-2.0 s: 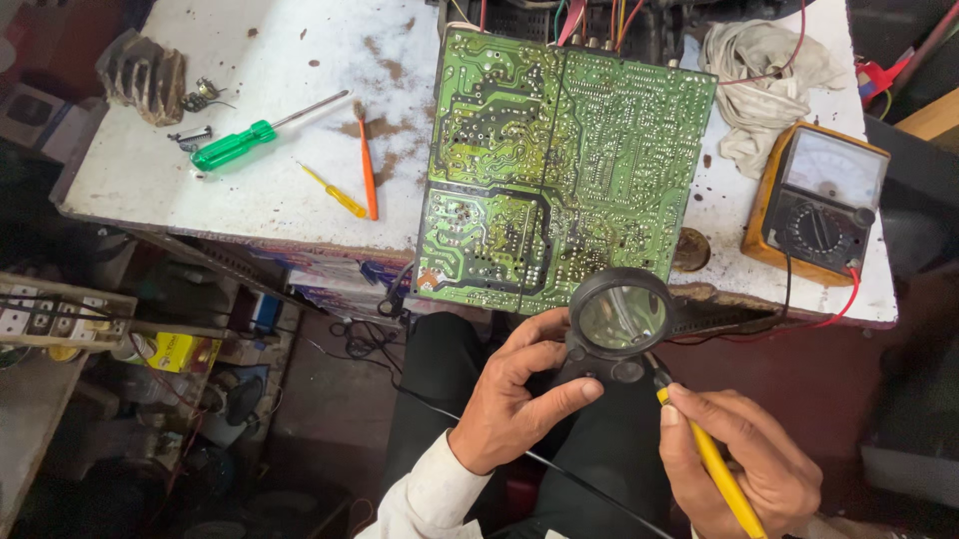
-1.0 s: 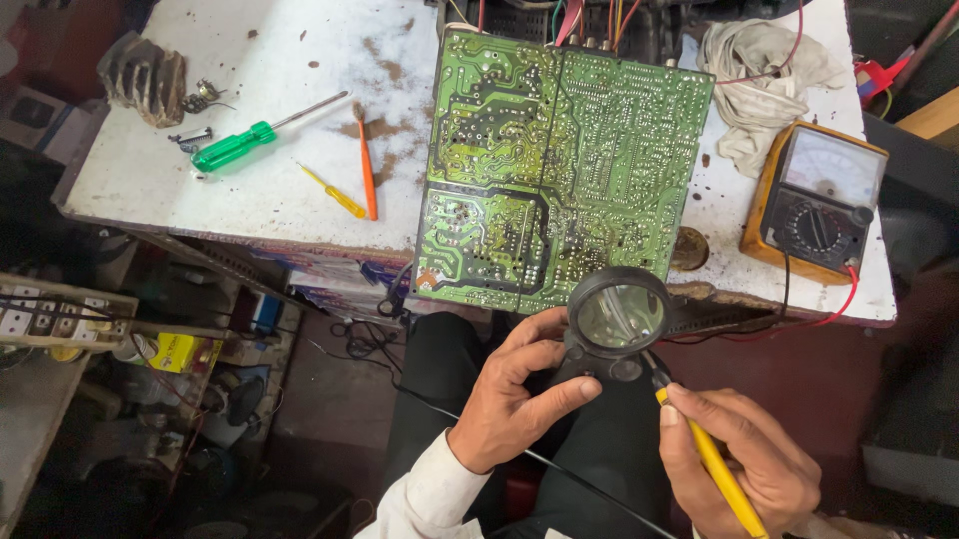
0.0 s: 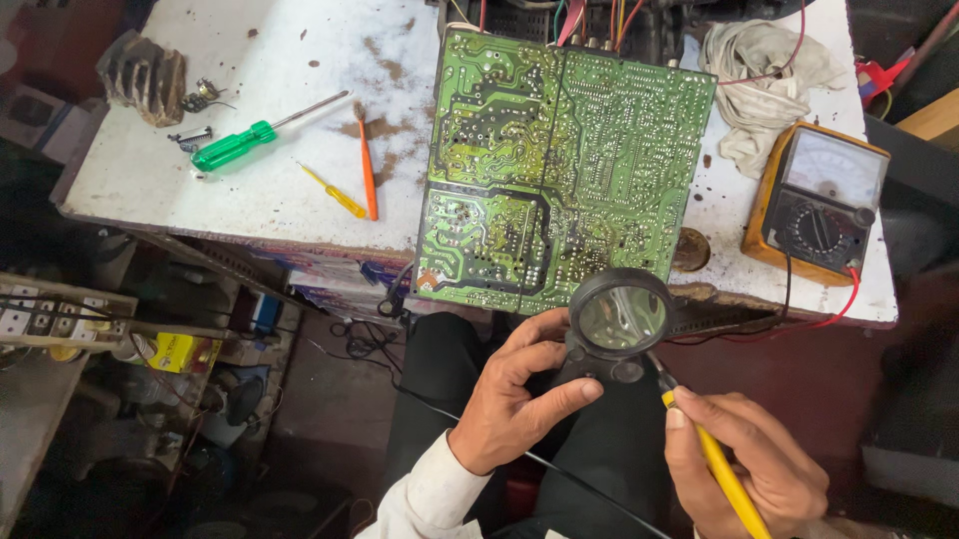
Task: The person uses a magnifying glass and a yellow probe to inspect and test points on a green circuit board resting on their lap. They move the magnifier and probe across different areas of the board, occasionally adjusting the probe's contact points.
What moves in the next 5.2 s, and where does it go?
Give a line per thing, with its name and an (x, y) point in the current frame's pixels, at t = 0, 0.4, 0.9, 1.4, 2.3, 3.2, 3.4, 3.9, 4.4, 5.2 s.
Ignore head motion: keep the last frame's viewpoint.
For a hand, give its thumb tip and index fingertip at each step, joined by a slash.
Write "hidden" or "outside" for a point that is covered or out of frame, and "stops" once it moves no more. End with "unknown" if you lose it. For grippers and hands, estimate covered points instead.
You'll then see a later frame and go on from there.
yellow-handled probe (soldering iron): (707, 446) (703, 444) (730, 448) (778, 386) (706, 442) (705, 442) (704, 442) (702, 442) (724, 443) (723, 439)
right hand: (676, 412)/(685, 387) (673, 410)/(683, 386) (704, 413)/(715, 396) (767, 358)/(773, 345) (684, 415)/(691, 395) (678, 412)/(686, 388) (674, 415)/(682, 388) (671, 415)/(681, 391) (698, 418)/(707, 396) (697, 410)/(709, 392)

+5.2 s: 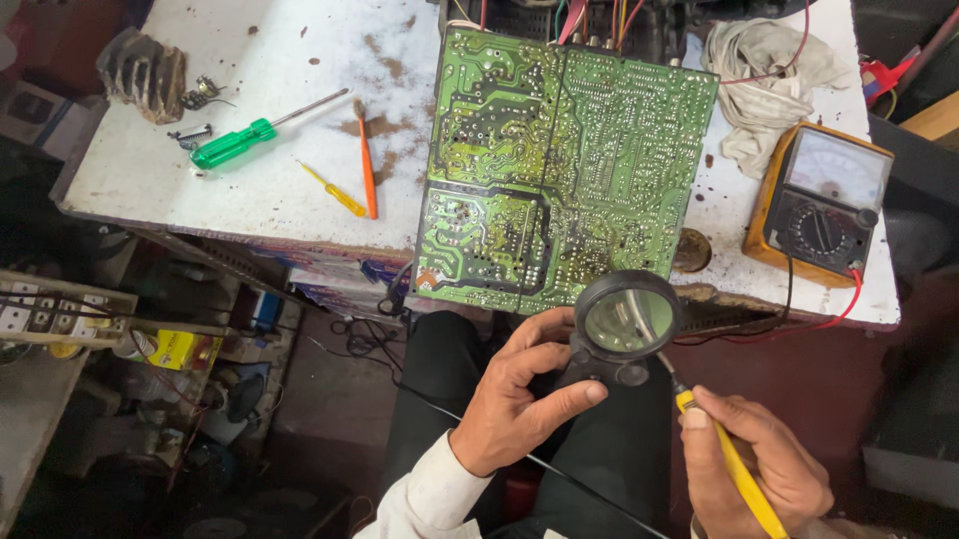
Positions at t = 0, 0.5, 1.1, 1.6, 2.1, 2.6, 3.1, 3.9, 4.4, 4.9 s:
yellow-handled probe (soldering iron): (722, 440) (730, 441) (722, 441) (727, 442) (729, 438) (712, 428) (763, 406) (769, 414) (730, 426) (731, 426)
right hand: (697, 411)/(709, 393) (706, 411)/(717, 392) (698, 407)/(711, 391) (702, 414)/(713, 395) (707, 410)/(716, 389) (691, 400)/(703, 378) (739, 373)/(736, 365) (738, 381)/(740, 369) (702, 402)/(708, 376) (698, 400)/(706, 370)

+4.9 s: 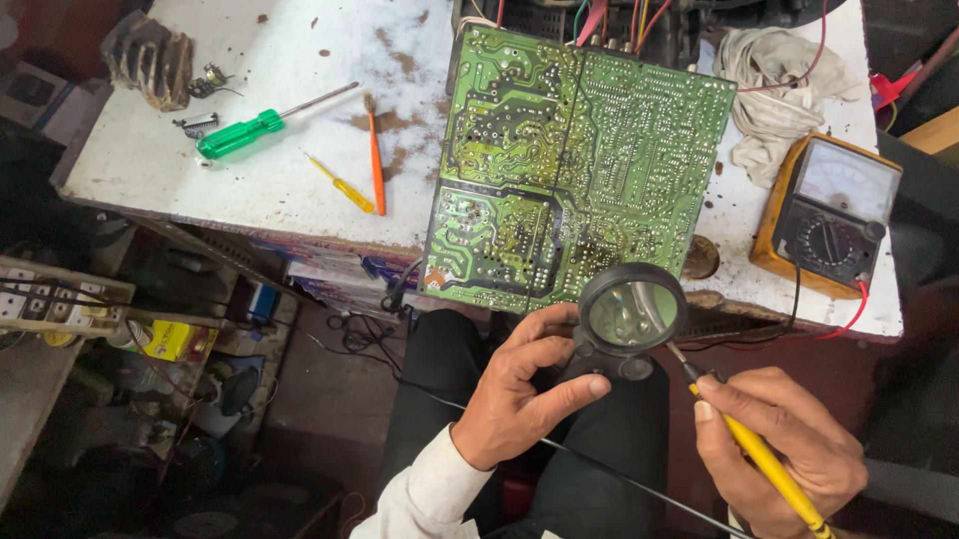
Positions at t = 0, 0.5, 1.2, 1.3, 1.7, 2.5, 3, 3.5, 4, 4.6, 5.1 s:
yellow-handled probe (soldering iron): (737, 428) (747, 431) (746, 420) (748, 420) (753, 420) (755, 421) (758, 418) (752, 426) (746, 424) stops
right hand: (704, 401)/(713, 372) (712, 405)/(720, 376) (721, 387)/(726, 372) (721, 387)/(726, 372) (728, 388)/(731, 374) (728, 388)/(731, 375) (735, 385)/(735, 373) (729, 395)/(731, 380) (724, 390)/(726, 377) (716, 386)/(720, 371) (722, 391)/(728, 377)

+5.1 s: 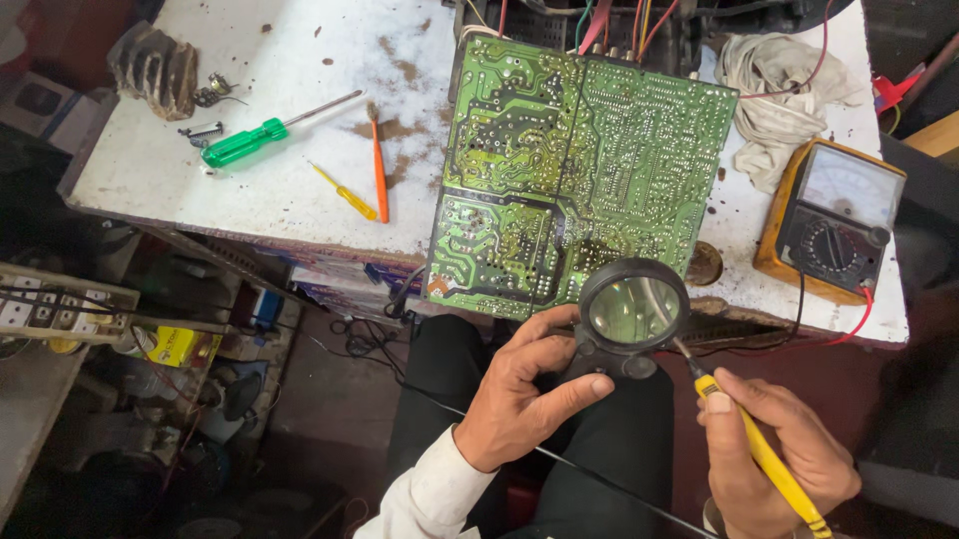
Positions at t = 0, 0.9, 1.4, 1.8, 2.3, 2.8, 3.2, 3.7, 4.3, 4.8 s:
right hand: (722, 394)/(728, 380) (709, 394)/(722, 375) (703, 390)/(713, 370) (711, 395)/(722, 377) (701, 391)/(714, 372) (706, 397)/(718, 375) (702, 393)/(714, 374) (704, 386)/(714, 371) (714, 397)/(725, 379) (710, 409)/(723, 388)

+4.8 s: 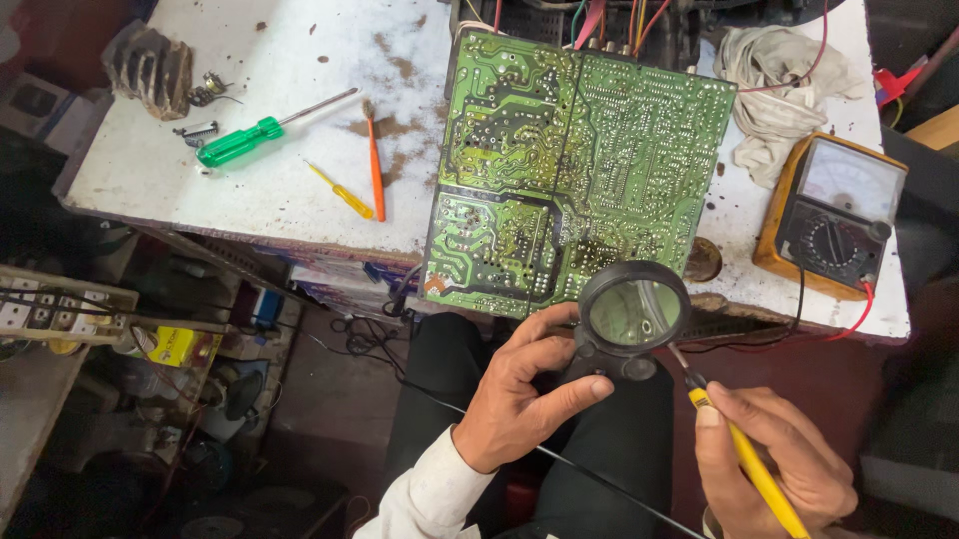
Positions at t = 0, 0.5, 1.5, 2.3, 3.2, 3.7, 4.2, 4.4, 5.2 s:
yellow-handled probe (soldering iron): (736, 437) (735, 433) (733, 434) (736, 438) (719, 424) (717, 422) (721, 427) (721, 426) (745, 430)
right hand: (709, 406)/(723, 384) (710, 396)/(720, 381) (706, 402)/(719, 384) (710, 400)/(723, 382) (695, 388)/(702, 368) (689, 388)/(700, 367) (695, 392)/(706, 371) (695, 392)/(708, 373) (726, 401)/(727, 391)

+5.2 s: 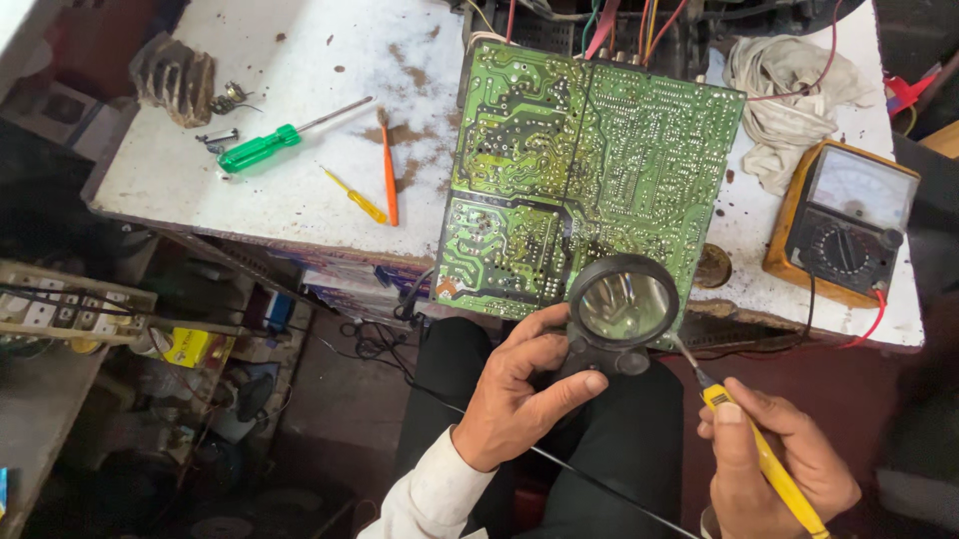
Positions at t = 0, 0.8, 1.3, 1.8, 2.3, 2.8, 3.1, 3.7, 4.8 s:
black magnifying glass: (619, 316) (631, 314) (642, 319) (643, 319) (647, 322) (640, 321) (642, 314) stops
yellow-handled probe (soldering iron): (751, 434) (739, 430) (745, 435) (741, 432) (743, 431) (732, 426) (742, 429) (747, 433) (737, 439)
left hand: (596, 385)/(592, 359) (604, 384)/(598, 363) (614, 393)/(596, 379) (617, 391)/(604, 370) (619, 394)/(608, 369) (619, 390)/(605, 362) (623, 385)/(598, 367) (626, 382)/(617, 348) (628, 386)/(616, 350)
right hand: (732, 405)/(733, 395) (713, 399)/(733, 383) (721, 399)/(734, 390) (717, 396)/(734, 381) (724, 402)/(737, 387) (707, 392)/(722, 372) (716, 394)/(729, 374) (721, 396)/(733, 378) (711, 393)/(725, 378)

